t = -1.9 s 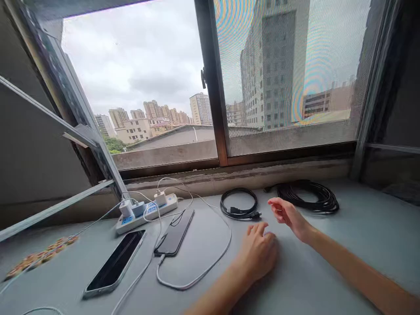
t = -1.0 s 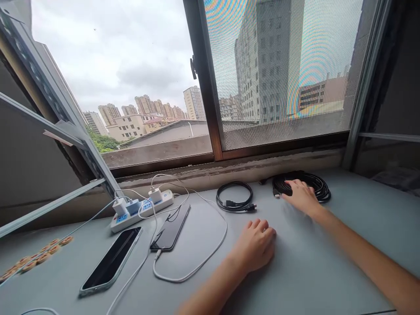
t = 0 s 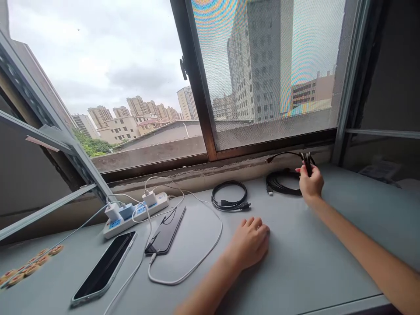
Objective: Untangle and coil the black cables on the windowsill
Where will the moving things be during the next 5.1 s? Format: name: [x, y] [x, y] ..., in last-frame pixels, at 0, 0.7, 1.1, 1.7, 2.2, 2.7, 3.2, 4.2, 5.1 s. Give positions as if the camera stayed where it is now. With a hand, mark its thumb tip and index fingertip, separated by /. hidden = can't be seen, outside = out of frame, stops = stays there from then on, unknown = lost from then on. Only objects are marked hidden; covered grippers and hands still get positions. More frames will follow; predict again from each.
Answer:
black HDMI cable: [304, 163] [274, 210] [267, 207] [253, 208] [236, 211] [238, 208] [242, 210] [244, 198] [230, 185]
left hand: [266, 239]/[269, 235] [270, 231]/[269, 219] [265, 220]/[267, 227] [244, 204]/[245, 216] [225, 199]/[231, 202] [232, 201]/[233, 203] [242, 207]/[242, 208] [260, 223]/[260, 219] [220, 199]/[224, 197]
right hand: [304, 165]/[302, 163] [256, 191]/[239, 203] [244, 202]/[239, 213] [243, 209]/[252, 229] [246, 223]/[240, 214] [258, 211]/[251, 207] [260, 216]/[251, 215] [252, 213]/[242, 211] [242, 222]/[236, 208]

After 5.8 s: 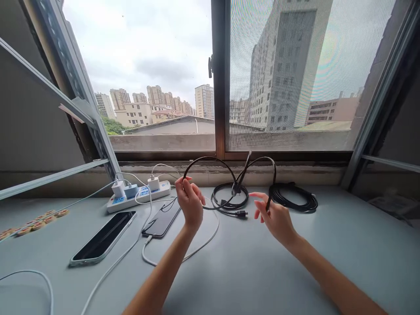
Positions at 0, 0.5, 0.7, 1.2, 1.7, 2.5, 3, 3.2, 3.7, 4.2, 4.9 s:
black HDMI cable: [235, 179] [239, 185] [235, 188] [242, 193] [257, 201] [259, 202] [250, 200] [245, 191] [244, 179] [235, 180] [230, 190]
left hand: [186, 179]/[192, 183] [198, 178]/[206, 180] [203, 179]/[211, 181] [226, 197]/[232, 195] [256, 235]/[261, 220] [216, 186]/[222, 185] [213, 184]/[217, 188] [203, 181]/[207, 185] [176, 174]/[181, 180] [175, 179]/[176, 182] [158, 175]/[164, 183]
right hand: [256, 201]/[249, 197] [269, 196]/[264, 186] [261, 200]/[257, 189] [246, 215]/[243, 200] [256, 210]/[250, 212] [275, 189]/[270, 200] [277, 187]/[267, 191] [288, 184]/[272, 187] [323, 180]/[304, 178] [303, 182]/[289, 191] [277, 187]/[268, 190]

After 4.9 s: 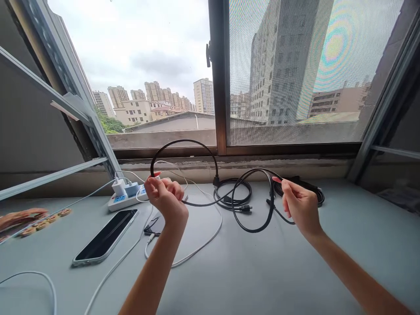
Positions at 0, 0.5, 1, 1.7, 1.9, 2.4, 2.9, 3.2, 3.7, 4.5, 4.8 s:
left hand: [155, 172]/[162, 180] [152, 175]/[160, 177] [173, 180]/[173, 164] [217, 194]/[198, 166] [218, 194]/[196, 165] [225, 200]/[207, 171] [235, 210]/[213, 176] [228, 204]/[212, 173] [221, 193]/[224, 178] [231, 201]/[234, 191] [242, 209]/[243, 199]
right hand: [283, 182]/[273, 185] [294, 175]/[283, 177] [280, 185]/[273, 181] [252, 214]/[249, 198] [257, 207]/[251, 194] [253, 210]/[252, 193] [266, 196]/[261, 183] [271, 193]/[266, 183] [257, 217]/[247, 210] [263, 205]/[262, 203] [255, 205]/[262, 184]

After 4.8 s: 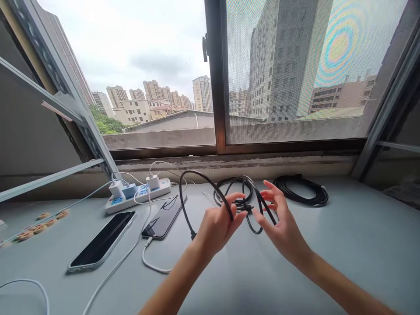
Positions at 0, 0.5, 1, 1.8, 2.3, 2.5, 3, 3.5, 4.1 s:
black HDMI cable: [233, 191] [228, 204] [247, 191] [251, 163] [232, 145] [246, 146] [249, 132] [239, 156] [248, 148]
left hand: [242, 212]/[243, 201] [271, 237]/[270, 247] [251, 217]/[247, 209] [263, 130]/[246, 177] [170, 93]/[181, 106] [235, 143]/[223, 104] [220, 125]/[223, 150] [221, 128]/[215, 147] [224, 124]/[211, 144]
right hand: [257, 208]/[263, 184] [254, 219]/[240, 210] [269, 200]/[267, 177] [257, 143]/[249, 133] [242, 140]/[238, 129] [255, 129]/[254, 116] [267, 120]/[271, 95] [238, 135]/[239, 119] [269, 104]/[258, 103]

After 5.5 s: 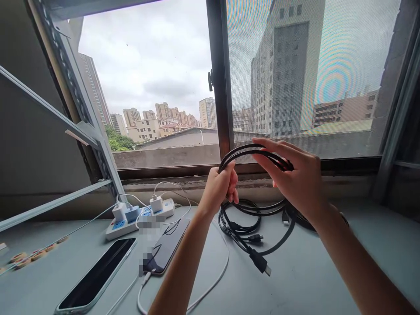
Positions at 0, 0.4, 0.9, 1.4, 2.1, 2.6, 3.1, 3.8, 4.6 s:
black HDMI cable: [256, 191] [262, 198] [262, 194] [269, 192] [265, 177] [262, 180] [266, 174] [273, 165] [241, 168]
left hand: [240, 161]/[235, 184] [245, 172]/[244, 186] [250, 178]/[246, 197] [259, 183]/[260, 205] [271, 187]/[295, 218] [270, 188]/[271, 225] [267, 182]/[304, 249] [255, 170]/[253, 162] [224, 164]/[229, 170]
right hand: [257, 157]/[252, 142] [261, 153]/[255, 145] [267, 149]/[267, 142] [269, 147]/[265, 132] [285, 141]/[278, 133] [273, 150]/[267, 139] [289, 142]/[283, 131] [292, 130]/[289, 122] [251, 161]/[256, 137]

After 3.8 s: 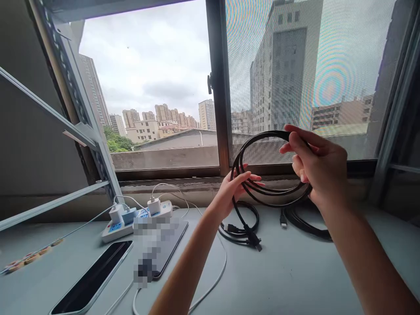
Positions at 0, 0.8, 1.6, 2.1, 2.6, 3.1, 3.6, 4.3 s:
black HDMI cable: [270, 168] [235, 172] [231, 172] [247, 170] [261, 178] [243, 183] [247, 190] [239, 219]
left hand: [253, 173]/[251, 165] [222, 167]/[227, 173] [213, 161]/[213, 162] [238, 161]/[227, 163] [222, 144]/[215, 182] [219, 150]/[210, 177] [236, 179]/[229, 181] [228, 210]/[224, 208]
right hand: [289, 134]/[285, 127] [249, 164]/[254, 140] [243, 166]/[246, 169] [252, 157]/[256, 165] [263, 167]/[271, 187] [252, 169]/[248, 144] [254, 171]/[246, 161] [246, 207]/[246, 203]

